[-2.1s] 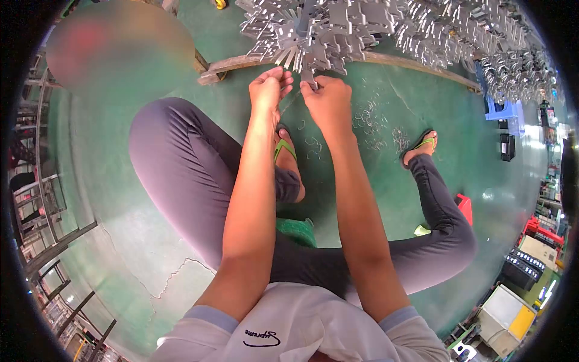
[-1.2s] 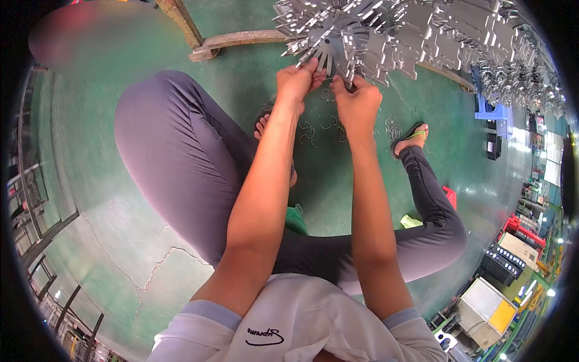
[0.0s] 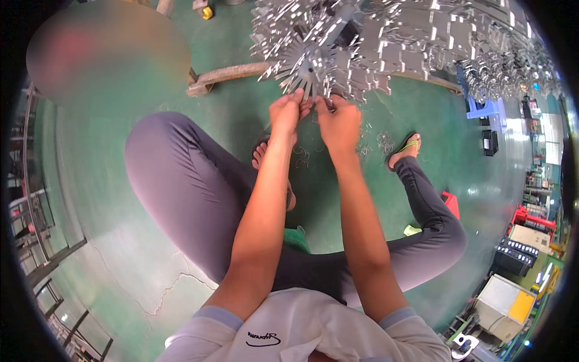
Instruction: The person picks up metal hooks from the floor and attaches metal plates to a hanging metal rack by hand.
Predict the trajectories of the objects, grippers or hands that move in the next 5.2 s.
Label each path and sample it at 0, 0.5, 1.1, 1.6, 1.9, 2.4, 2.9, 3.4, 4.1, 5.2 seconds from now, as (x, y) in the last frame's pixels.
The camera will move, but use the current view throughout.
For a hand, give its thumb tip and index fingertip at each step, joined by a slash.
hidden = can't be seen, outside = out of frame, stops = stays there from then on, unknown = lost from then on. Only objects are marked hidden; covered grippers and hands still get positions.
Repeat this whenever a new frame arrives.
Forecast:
tall spoked metal rack with plates: (321, 41) (346, 25) (400, 32) stops
notched silver metal plate: (329, 100) (321, 100) (320, 123) (320, 130) (316, 129) (317, 128) (346, 109) (356, 106) (358, 117) (360, 141)
left hand: (300, 90)/(305, 96) (298, 87)/(301, 92) (308, 137)/(309, 134) (293, 131)/(292, 129) (331, 100)/(325, 87) (346, 104)/(347, 92) (335, 92)/(331, 83) (335, 98)/(332, 92) (341, 92)/(332, 86) (354, 103)/(354, 94)
right hand: (320, 99)/(328, 104) (315, 104)/(323, 110) (319, 130)/(324, 135) (321, 143)/(327, 146) (316, 141)/(324, 148) (317, 140)/(325, 146) (336, 113)/(344, 104) (349, 110)/(357, 101) (352, 123)/(359, 114) (388, 87)/(387, 84)

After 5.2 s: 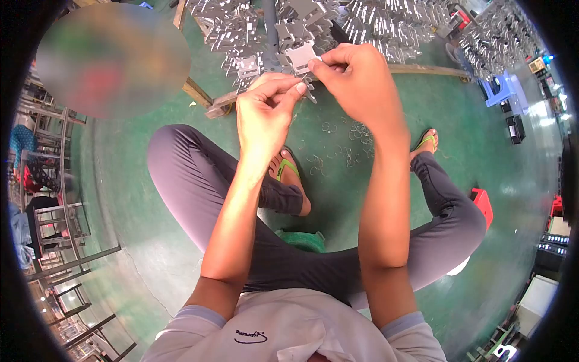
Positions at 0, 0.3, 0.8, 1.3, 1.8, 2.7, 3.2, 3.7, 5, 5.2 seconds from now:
notched silver metal plate: (317, 120) (319, 126) (310, 118) (303, 113) (298, 109) (298, 111) (293, 119) (282, 112) (278, 115) (276, 114)
notched silver metal plate: (301, 57) (311, 57) (315, 61) hidden hidden hidden hidden hidden hidden hidden
small wire hook: hidden hidden hidden hidden hidden hidden hidden (356, 155) (289, 119) (287, 118)
left hand: (302, 89)/(302, 82) (301, 87)/(299, 81) (309, 87)/(306, 84) (300, 82)/(297, 78) (270, 115)/(270, 113) (266, 97)/(276, 96) (294, 110)/(287, 108) (280, 105)/(274, 105) (271, 108)/(270, 111) (269, 105)/(269, 113)
right hand: (317, 65)/(325, 65) (327, 66)/(334, 67) (327, 75)/(340, 80) (301, 119)/(311, 109) (292, 110)/(296, 109) (295, 112)/(299, 110) (287, 123)/(292, 116) (356, 157)/(359, 158) (294, 126)/(293, 120) (292, 127)/(293, 119)

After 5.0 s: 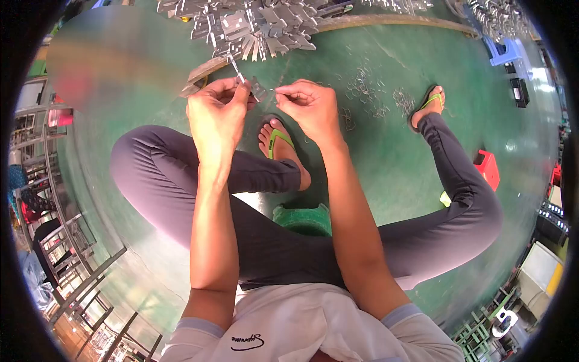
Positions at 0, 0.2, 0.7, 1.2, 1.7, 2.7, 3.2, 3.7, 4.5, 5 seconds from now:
tall spoked metal rack with plates: (249, 23) (249, 23) (249, 23) (249, 23) (273, 6) (297, 19) (294, 20) (278, 12) outside outside
notched silver metal plate: (256, 89) (252, 88) (275, 88) (285, 82) (303, 71) (304, 69) (304, 69) (296, 63) hidden hidden
notched silver metal plate: hidden hidden hidden hidden hidden hidden hidden hidden (330, 75) (335, 64)
left hand: (244, 82)/(245, 86) (242, 79)/(245, 88) (261, 95)/(254, 87) (284, 95)/(283, 92) (263, 58)/(265, 56) (279, 67)/(286, 69) (283, 68)/(289, 71) (279, 63)/(285, 69) (260, 64)/(264, 69) (254, 63)/(260, 68)
right hand: (279, 99)/(278, 91) (277, 99)/(277, 90) (278, 96)/(279, 88) (286, 91)/(292, 85) (300, 78)/(308, 78) (300, 74)/(305, 71) (299, 72)/(309, 80) (303, 75)/(313, 72) (327, 77)/(337, 73) (333, 70)/(340, 64)

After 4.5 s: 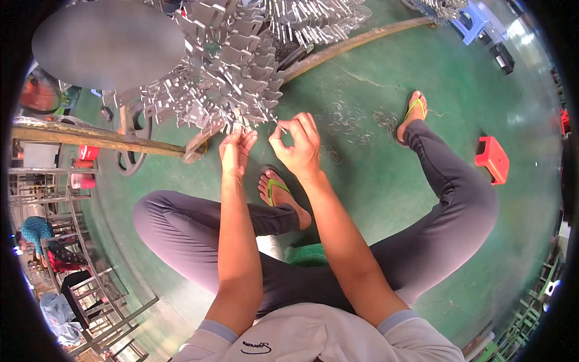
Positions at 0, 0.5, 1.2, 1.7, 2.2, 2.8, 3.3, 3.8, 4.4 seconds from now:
tall spoked metal rack with plates: (213, 63) (180, 42) (188, 56) (151, 7) outside (150, 2) (161, 20) (163, 17) (169, 23)
notched silver metal plate: (280, 128) (283, 117) (286, 109) (283, 108) (287, 110) (281, 113) (282, 129) (305, 129) (288, 178)
right hand: (280, 129)/(284, 124) (283, 121)/(286, 116) (287, 115)/(289, 110) (284, 113)/(286, 107) (289, 115)/(291, 110) (285, 121)/(288, 115) (281, 131)/(287, 126) (308, 136)/(317, 137) (291, 185)/(299, 185)

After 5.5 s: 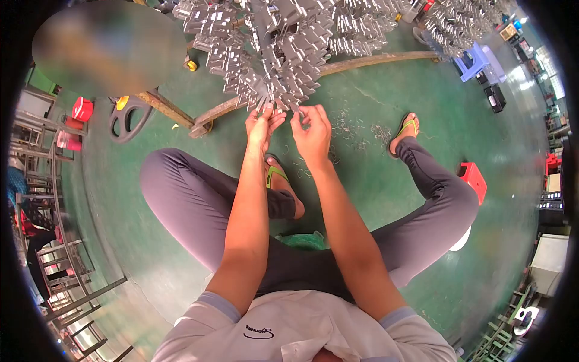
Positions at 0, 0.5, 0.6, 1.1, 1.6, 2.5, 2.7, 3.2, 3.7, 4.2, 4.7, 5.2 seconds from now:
tall spoked metal rack with plates: (261, 50) (268, 55) (270, 56) (274, 59) (277, 60) (278, 62) (277, 67) (277, 70) (278, 67) (273, 63) (254, 76) (254, 76)
left hand: (270, 104)/(270, 108) (274, 107)/(276, 109) (274, 107)/(276, 109) (276, 106)/(278, 109) (279, 107)/(280, 109) (280, 109)/(285, 110) (280, 109)/(284, 111) (281, 108)/(287, 111) (281, 106)/(285, 111) (276, 102)/(284, 112) (284, 113)/(278, 112) (289, 104)/(283, 103)
right hand: (297, 116)/(302, 110) (290, 117)/(298, 111) (289, 117)/(296, 111) (292, 121)/(298, 119) (291, 113)/(300, 106) (292, 109)/(298, 111) (294, 109)/(302, 112) (290, 112)/(299, 115) (287, 116)/(296, 121) (297, 106)/(305, 101) (291, 119)/(295, 115) (316, 116)/(320, 113)

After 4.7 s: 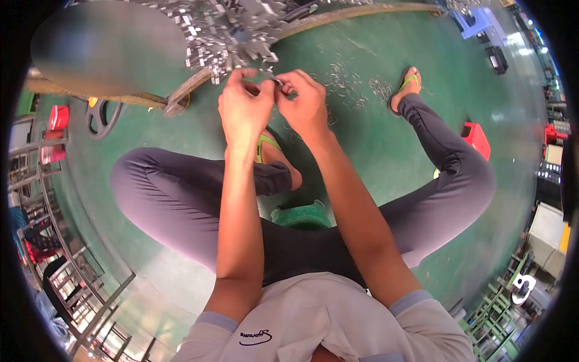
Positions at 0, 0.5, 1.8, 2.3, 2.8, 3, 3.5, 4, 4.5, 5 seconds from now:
notched silver metal plate: (276, 83) (275, 74) (268, 73) (268, 70) (265, 72) (267, 71) (270, 73) (238, 94) stops
small wire hook: hidden hidden hidden hidden hidden hidden hidden (327, 84) (252, 100) (255, 96)
left hand: (266, 79)/(258, 78) (272, 67)/(263, 66) (262, 67)/(257, 66) (262, 63)/(258, 63) (258, 64)/(253, 66) (259, 63)/(255, 65) (265, 65)/(258, 65) (234, 94)/(227, 89) (235, 98)/(230, 93) (240, 93)/(237, 95)
right hand: (275, 85)/(280, 79) (307, 77)/(311, 72) (368, 95)/(372, 91) (361, 78)/(362, 75) (347, 73)/(346, 65) (348, 82)/(345, 75) (328, 89)/(333, 86) (324, 86)/(329, 80) (262, 107)/(261, 99) (264, 105)/(263, 96)

